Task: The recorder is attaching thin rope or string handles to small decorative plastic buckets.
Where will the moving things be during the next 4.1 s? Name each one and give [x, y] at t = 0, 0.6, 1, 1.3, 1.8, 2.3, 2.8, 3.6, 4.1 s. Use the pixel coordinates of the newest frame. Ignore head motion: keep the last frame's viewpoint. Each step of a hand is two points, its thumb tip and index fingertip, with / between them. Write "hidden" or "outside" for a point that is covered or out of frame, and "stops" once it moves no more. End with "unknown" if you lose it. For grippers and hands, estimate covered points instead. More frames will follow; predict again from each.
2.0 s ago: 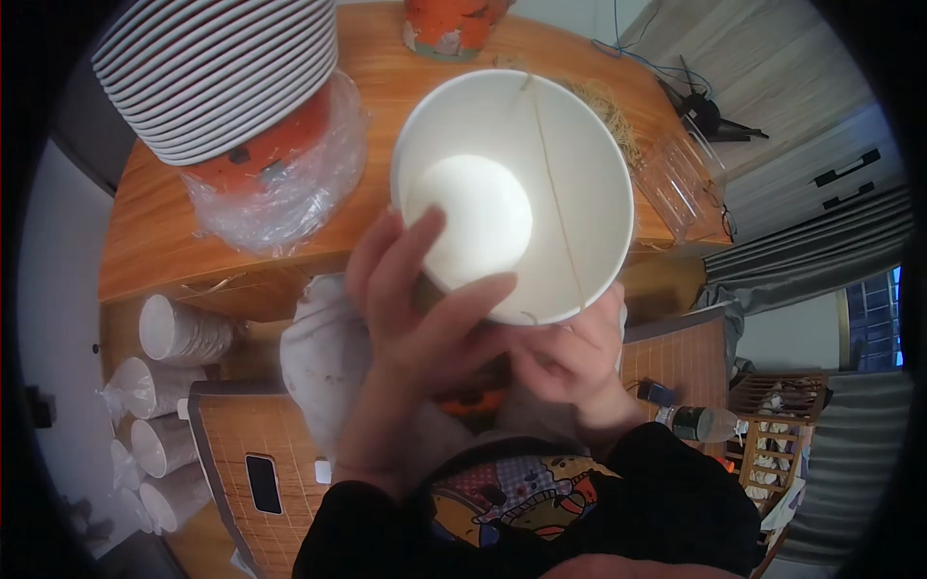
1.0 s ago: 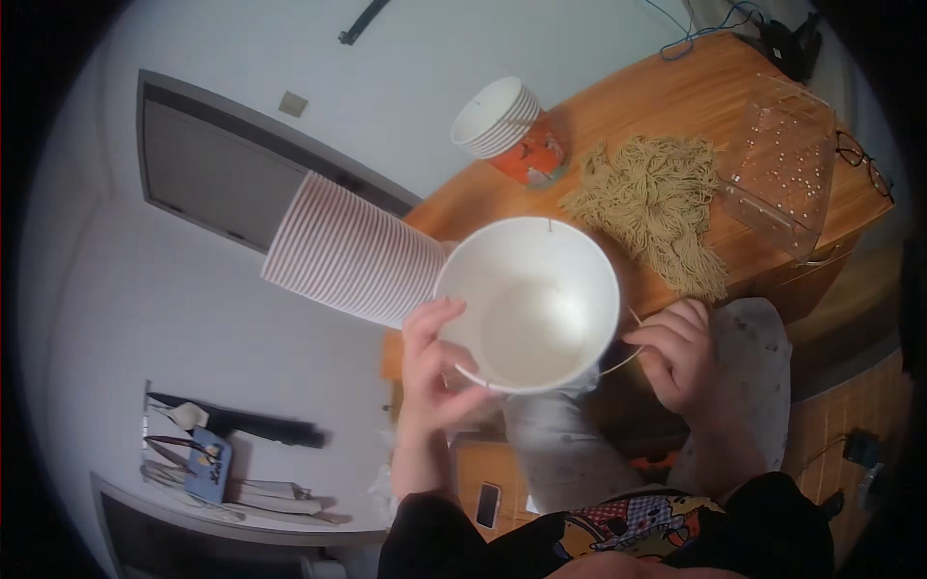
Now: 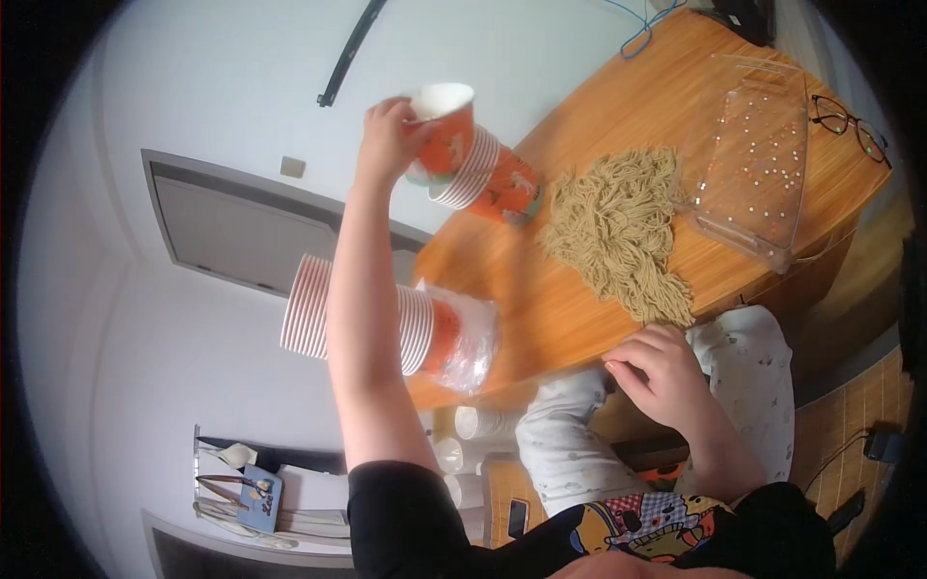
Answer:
orange paper bucket with string handle: [440, 133] [457, 150] stops
left hand: [431, 126]/[413, 119] [429, 153]/[428, 160] [441, 159]/[428, 165] [450, 155]/[427, 168] [462, 148]/[428, 169] [462, 149]/[424, 164] [468, 138]/[439, 156] [470, 231]/[434, 191] [298, 382]/[251, 368]

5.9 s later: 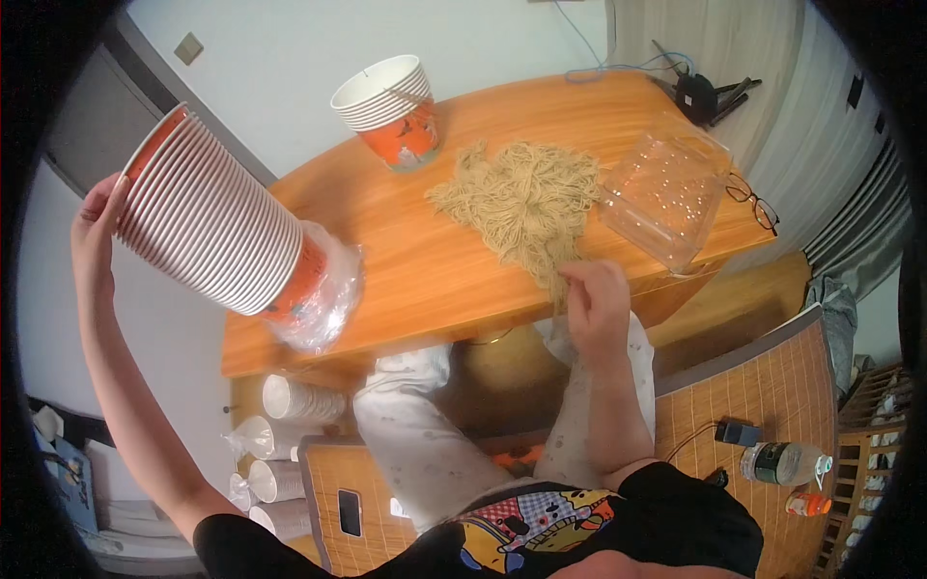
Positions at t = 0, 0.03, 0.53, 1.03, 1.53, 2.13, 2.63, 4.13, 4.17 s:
orange paper bucket: [156, 156] [155, 154] [140, 216] [408, 277] [423, 276] [422, 276] [423, 263] [441, 263] [441, 263]
piece of tan twine: hidden hidden hidden [583, 266] [655, 288] [697, 285] [718, 295] [552, 325] [556, 323]
left hand: [121, 185]/[126, 182] [120, 184]/[124, 180] [75, 337]/[62, 335] [380, 345]/[372, 332] [383, 347]/[381, 335] [374, 338]/[368, 328] [346, 301]/[340, 277] [594, 402]/[580, 353] [586, 397]/[573, 347]
right hand: [576, 282]/[569, 271] [575, 280]/[567, 269] [565, 269]/[553, 256] [594, 267]/[594, 256] [657, 273]/[671, 267] [707, 303]/[727, 300] [743, 321]/[762, 313] [598, 393]/[601, 372] [605, 386]/[610, 363]

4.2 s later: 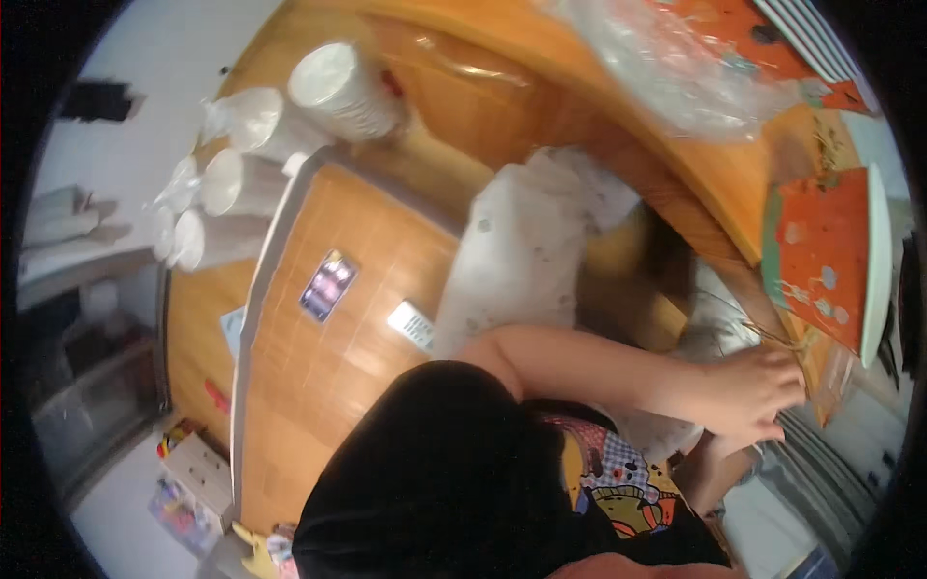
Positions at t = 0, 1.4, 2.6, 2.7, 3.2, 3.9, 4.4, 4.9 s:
orange paper bucket: [826, 261] [826, 261] [826, 261] [826, 261] [839, 239] [838, 259] [840, 266] [841, 275]
piece of tan twine: [772, 336] [779, 395] [785, 395] [787, 394] [804, 362] [791, 343] [798, 342] [805, 342]
left hand: [770, 437]/[792, 395] [777, 390]/[766, 397] [777, 392]/[767, 400] [777, 389]/[768, 397] [781, 362]/[772, 368] [775, 353]/[771, 355] [785, 353]/[792, 343] [777, 362]/[796, 348]
right hand: [733, 400]/[750, 389] [779, 397]/[816, 395] [795, 395]/[820, 408] [795, 398]/[822, 409] [842, 352]/[862, 353] [813, 359]/[827, 366] [812, 373]/[831, 370] [783, 390]/[826, 364]

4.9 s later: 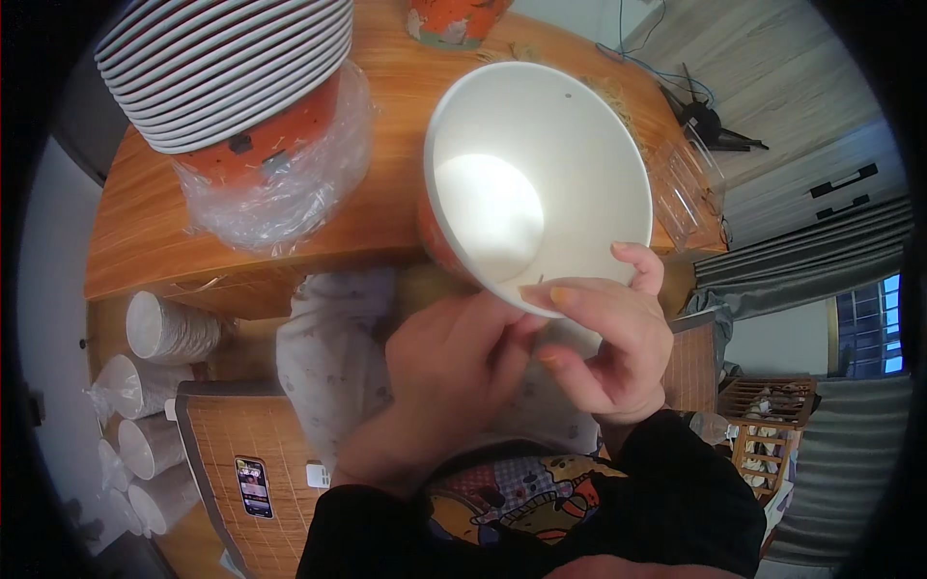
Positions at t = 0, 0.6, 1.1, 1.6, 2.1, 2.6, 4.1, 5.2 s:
orange paper bucket: [532, 188] [541, 148] stops
piece of tan twine: [540, 282] [600, 251] [569, 270] [554, 260] [548, 275] [552, 275] [549, 254] [545, 259]
left hand: [528, 323]/[527, 300] [546, 318]/[536, 293] [541, 310]/[542, 298] [529, 295]/[536, 279] [541, 308]/[543, 298] [544, 315]/[546, 298] [530, 309]/[534, 260] [528, 309]/[532, 291]
right hand: [538, 348]/[545, 297] [613, 390]/[671, 363] [541, 311]/[563, 287] [525, 336]/[525, 315] [535, 362]/[551, 348] [543, 329]/[587, 304] [513, 318]/[521, 306] [529, 321]/[541, 305]

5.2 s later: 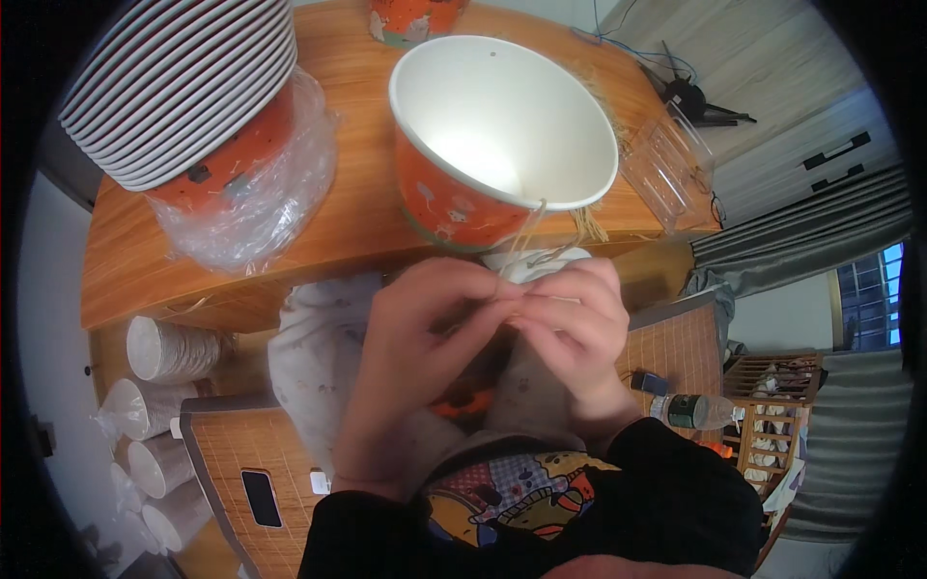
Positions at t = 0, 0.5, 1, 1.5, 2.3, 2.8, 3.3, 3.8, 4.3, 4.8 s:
piece of tan twine: [517, 255] [509, 258] [499, 269] [505, 262] [508, 262] [503, 260] [503, 259] [506, 260] [507, 264] [496, 260]
left hand: [502, 307]/[505, 289] [481, 319]/[478, 292] [452, 333]/[487, 256] [493, 316]/[495, 267] [481, 299]/[481, 278] [474, 298]/[475, 282] [477, 301]/[482, 287] [479, 296]/[484, 280] [491, 313]/[490, 284] [467, 295]/[462, 274]
right hand: [508, 319]/[516, 303] [502, 320]/[516, 300] [496, 287]/[505, 269] [501, 302]/[509, 284] [497, 302]/[506, 282] [494, 303]/[513, 277] [497, 300]/[514, 272] [498, 297]/[506, 280] [498, 308]/[509, 293] [487, 308]/[497, 279]

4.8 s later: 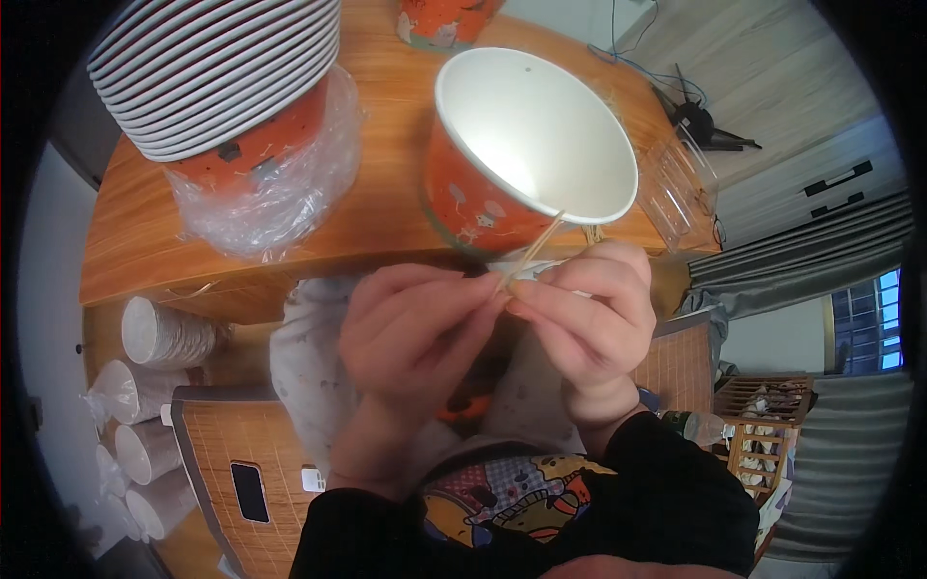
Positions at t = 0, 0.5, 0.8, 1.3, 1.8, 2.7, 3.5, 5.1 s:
left hand: [486, 297]/[486, 276] [485, 300]/[488, 286] [492, 303]/[490, 289] [487, 304]/[490, 293] [490, 311]/[495, 289] [484, 306]/[495, 290] [496, 305]/[502, 294] [508, 295]/[506, 274]
right hand: [505, 311]/[521, 283] [502, 314]/[505, 290] [512, 333]/[549, 315] [509, 318]/[514, 303] [514, 311]/[563, 295] [511, 306]/[569, 298] [518, 295]/[568, 295] [518, 284]/[534, 274]

